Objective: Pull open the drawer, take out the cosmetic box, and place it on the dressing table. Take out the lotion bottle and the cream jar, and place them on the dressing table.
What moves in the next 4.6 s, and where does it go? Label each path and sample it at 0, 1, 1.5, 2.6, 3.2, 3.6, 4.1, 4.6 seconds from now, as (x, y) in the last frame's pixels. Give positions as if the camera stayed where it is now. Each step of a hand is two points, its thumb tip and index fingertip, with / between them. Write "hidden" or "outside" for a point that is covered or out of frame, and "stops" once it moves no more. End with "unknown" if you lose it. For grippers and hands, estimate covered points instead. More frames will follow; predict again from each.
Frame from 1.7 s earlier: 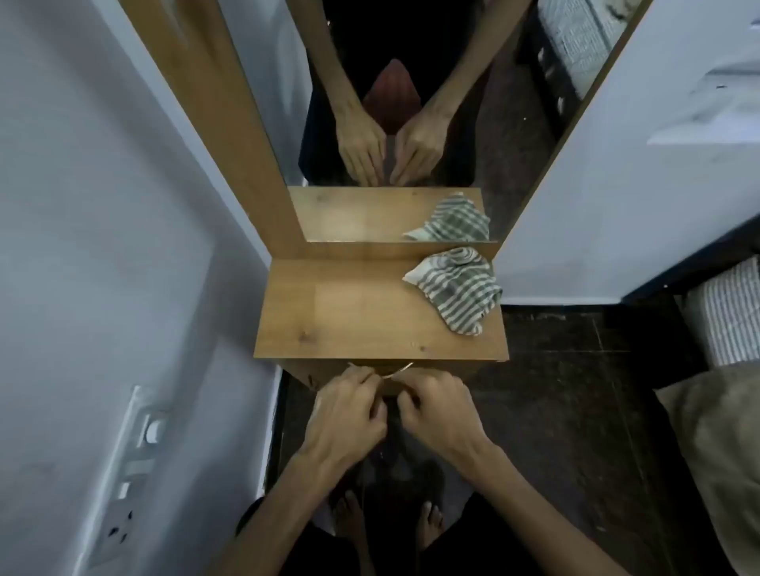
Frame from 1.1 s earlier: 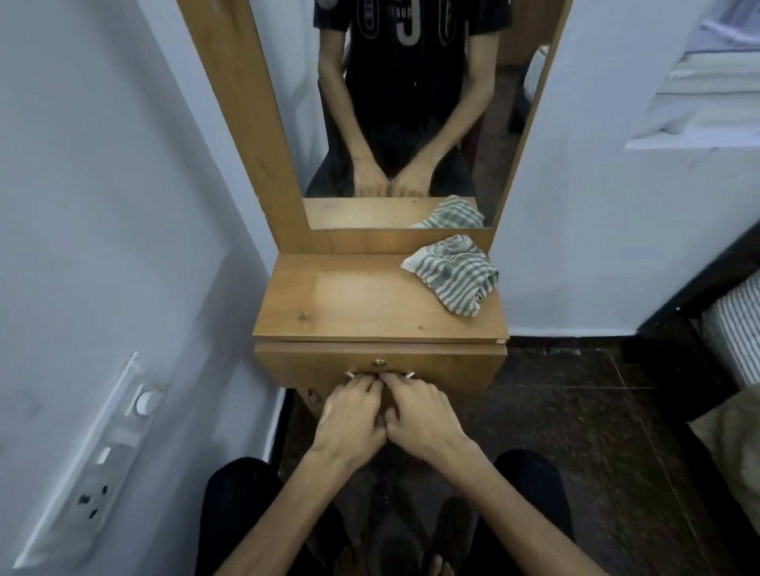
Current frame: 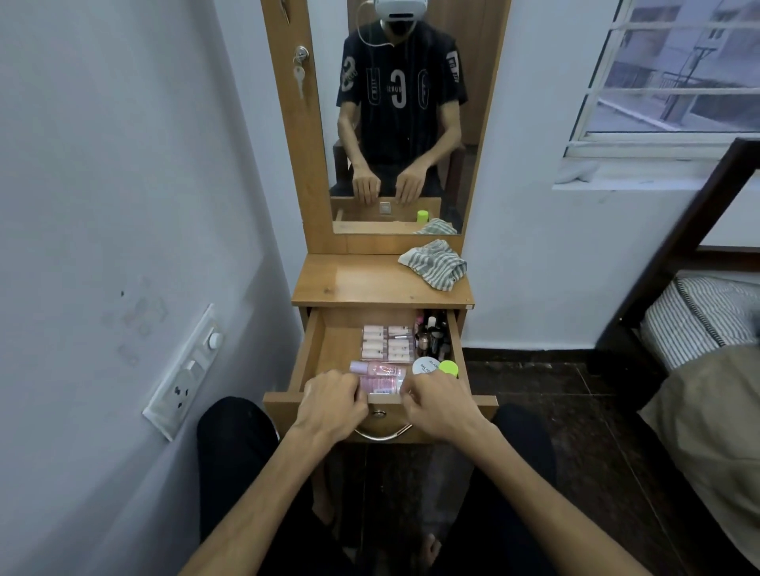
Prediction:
clear cosmetic box: (387, 343) (386, 343) (377, 333) (325, 254) (325, 249) (330, 240) stops
pink lotion tube with blue stripe: (380, 386) (380, 386) (380, 386) (380, 386) (380, 386) (380, 386) (360, 384) (363, 366)
small pink bottle with pale cap: (378, 369) (378, 369) (378, 369) (378, 369) (378, 369) (378, 369) (371, 370) (373, 346)
left hand: (361, 382)/(354, 396) (372, 343)/(370, 353) (363, 336)/(365, 333) (307, 274)/(308, 260) (306, 267)/(296, 259) (339, 332)/(345, 326) (341, 392)/(346, 371) (346, 380)/(347, 370)
right hand: (406, 390)/(404, 397) (384, 351)/(396, 351) (381, 335)/(384, 341) (344, 276)/(346, 262) (345, 274)/(350, 260) (371, 343)/(372, 345) (388, 383)/(381, 371) (383, 364)/(381, 353)

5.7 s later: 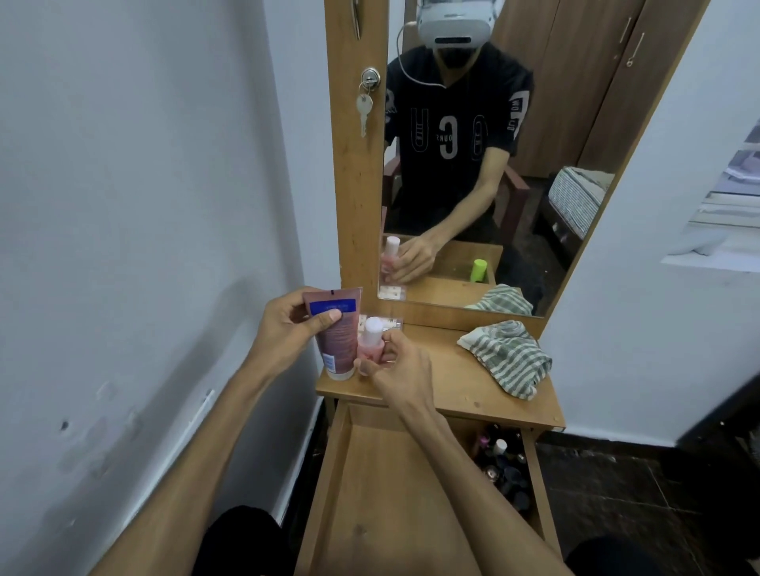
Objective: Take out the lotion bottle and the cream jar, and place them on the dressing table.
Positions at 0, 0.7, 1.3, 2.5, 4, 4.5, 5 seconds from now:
round white jar: (496, 534) (496, 534) (496, 534) (492, 541) (389, 379) stops
lime green bottle: outside outside outside outside (417, 360) (370, 375) (358, 366)
left hand: (334, 313)/(334, 298) (353, 370)/(333, 334) (331, 384)/(311, 364) (495, 552)/(471, 514) (408, 394)/(375, 379) (371, 397)/(354, 387) (360, 389)/(350, 381)
right hand: (355, 362)/(371, 337) (374, 375)/(388, 343) (437, 431)/(434, 417) (522, 568)/(517, 536) (414, 352)/(417, 339) (368, 367)/(372, 356) (351, 366)/(362, 342)

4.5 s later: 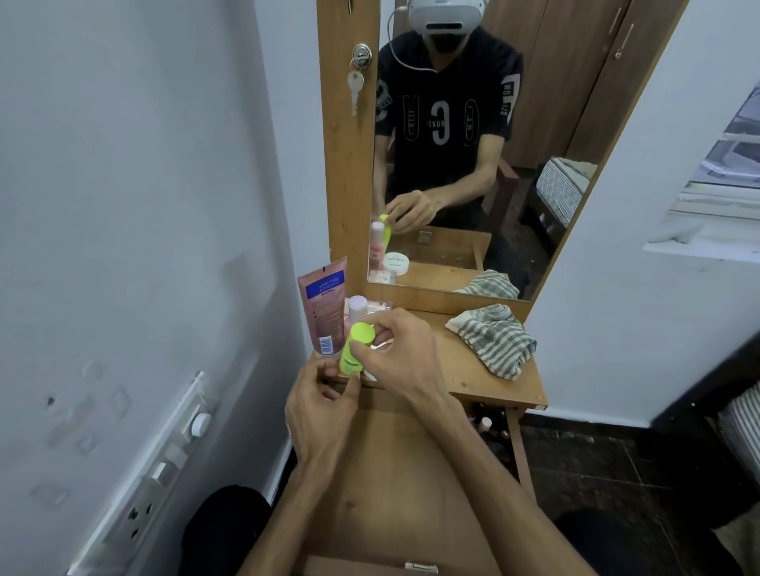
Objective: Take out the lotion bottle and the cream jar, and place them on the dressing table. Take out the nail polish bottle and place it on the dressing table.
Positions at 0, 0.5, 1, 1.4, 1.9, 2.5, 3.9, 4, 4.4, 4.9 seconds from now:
lime green bottle: (356, 349) (345, 342) stops
nail polish with silver cap: (468, 447) (468, 447) (468, 447) (468, 447) (470, 447) (450, 450) (419, 302) (418, 303) (420, 288) (422, 292)
glitter nail polish with dark cap: hidden hidden hidden hidden hidden (502, 474) (455, 339) (445, 318) (430, 295) (434, 300)
left hand: (357, 373)/(341, 362) (346, 364)/(337, 357) (379, 417)/(381, 409) (473, 456)/(467, 434) (483, 456)/(474, 440) (461, 455)/(459, 441) (419, 305)/(423, 299) (415, 297)/(420, 290) (414, 291)/(413, 289) (419, 299)/(417, 295)
right hand: (354, 342)/(359, 331) (337, 342)/(348, 319) (457, 393)/(454, 376) (514, 444)/(505, 430) (500, 463)/(503, 445) (492, 470)/(503, 459) (456, 337)/(456, 337) (449, 315)/(449, 317) (433, 295)/(435, 299) (450, 307)/(447, 295)

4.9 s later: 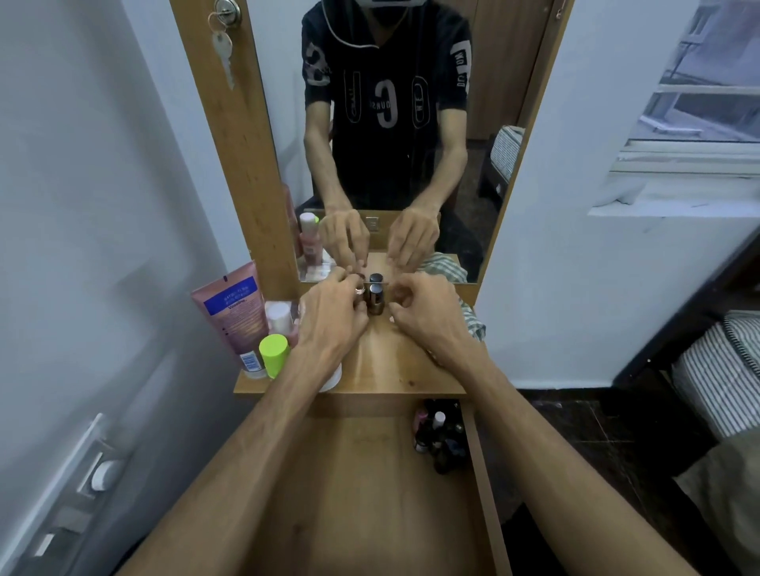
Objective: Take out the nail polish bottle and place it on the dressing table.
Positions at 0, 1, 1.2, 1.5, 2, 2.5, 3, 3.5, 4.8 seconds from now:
black nail polish bottle: hidden (440, 456) (431, 457) (401, 445) (396, 434) (369, 333) (361, 313) (359, 304) (358, 308)
yellow nail polish with black cap: hidden hidden hidden (460, 443) (462, 436) (421, 351) (380, 314) stops
left hand: (359, 301)/(358, 296) (454, 464)/(448, 442) (440, 472)/(437, 448) (407, 456)/(408, 439) (401, 447)/(400, 429) (373, 340)/(373, 326) (357, 308)/(363, 298) (354, 297)/(366, 282) (429, 442)/(429, 431)
right hand: (394, 305)/(389, 292) (457, 455)/(466, 447) (459, 440)/(470, 436) (457, 430)/(458, 420) (467, 418)/(467, 412) (421, 325)/(423, 322) (377, 299)/(379, 296) (380, 297)/(370, 289) (435, 432)/(446, 429)

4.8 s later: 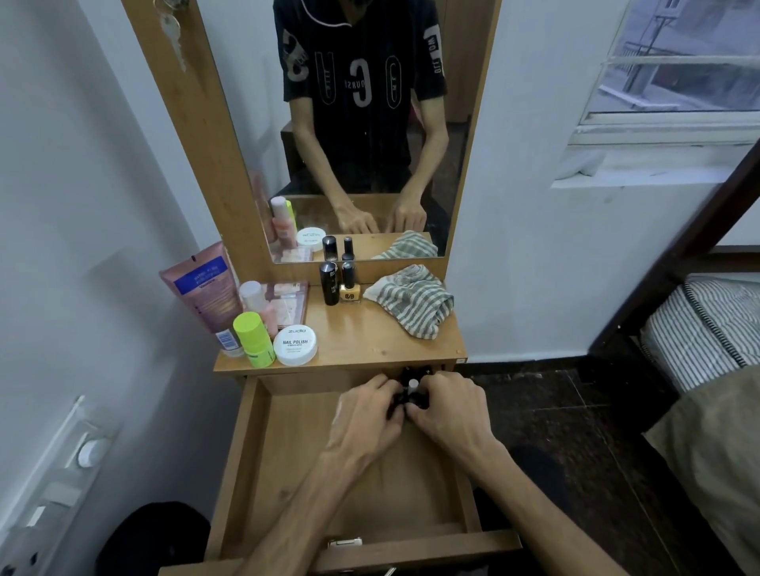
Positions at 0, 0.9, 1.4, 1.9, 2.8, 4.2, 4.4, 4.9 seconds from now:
dark nail polish with white label: (397, 401) (342, 304) (341, 298) (338, 298) (338, 298) hidden hidden hidden
grey nail polish with black cap: (418, 400) (365, 304) (354, 296) stops
pink nail polish bottle: (394, 389) (394, 389) (394, 389) (394, 389) (387, 383) hidden hidden (322, 289)
dark nail polish with white cap: (413, 387) (413, 387) (413, 387) (413, 387) (408, 380) (346, 302) stops
left hand: (402, 405)/(402, 396) (334, 296)/(338, 290) (333, 286)/(338, 278) (367, 340)/(371, 339) (393, 383)/(383, 383) (326, 293)/(318, 293) (337, 296)/(333, 289) (396, 383)/(394, 374)
right hand: (407, 396)/(418, 394) (365, 299)/(369, 296) (353, 293)/(358, 289) (404, 354)/(403, 352) (401, 376)/(411, 382) (371, 306)/(365, 295) (395, 326)/(391, 318) (431, 380)/(430, 368)

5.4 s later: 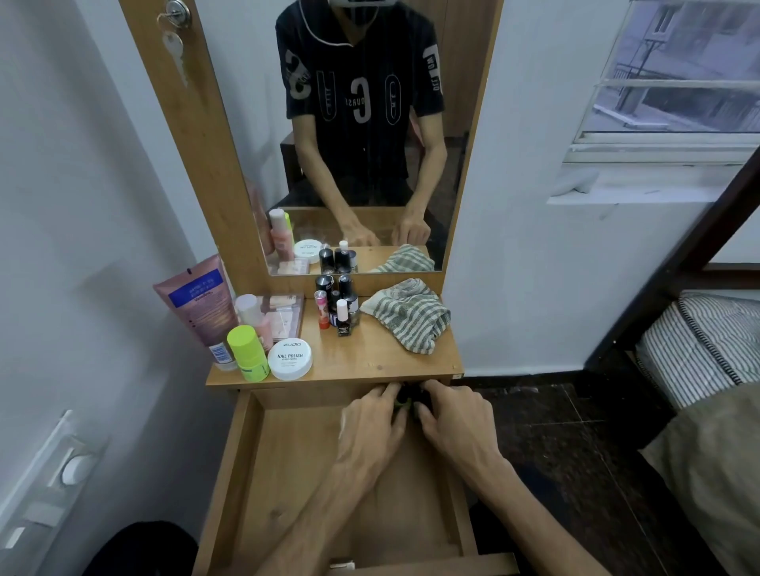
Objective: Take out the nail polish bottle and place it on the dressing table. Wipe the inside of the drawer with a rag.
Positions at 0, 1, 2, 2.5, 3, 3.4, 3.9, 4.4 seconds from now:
green nail polish with black cap: (404, 397) (319, 322) stops
beige nail polish with black cap: (422, 398) (367, 324) stops
small peach nail polish with black cap: (429, 433) (429, 433) (429, 433) (432, 434) (352, 342) (343, 340) stops
green and white striped rag: (410, 314) (410, 314) (410, 314) (410, 314) (410, 314) (410, 314) (400, 316) (422, 353)
left hand: (405, 401)/(404, 382) (319, 320)/(319, 314) (342, 340)/(342, 334) (381, 438)/(378, 430) (350, 442)/(351, 434) (325, 451)/(328, 446) (331, 463)/(332, 462) (324, 464)/(325, 461)
right hand: (418, 393)/(418, 387) (373, 310)/(366, 303) (397, 370)/(393, 366) (424, 431)/(425, 426) (353, 334)/(352, 325) (336, 333)/(337, 313) (417, 296)/(432, 298) (423, 331)/(447, 338)

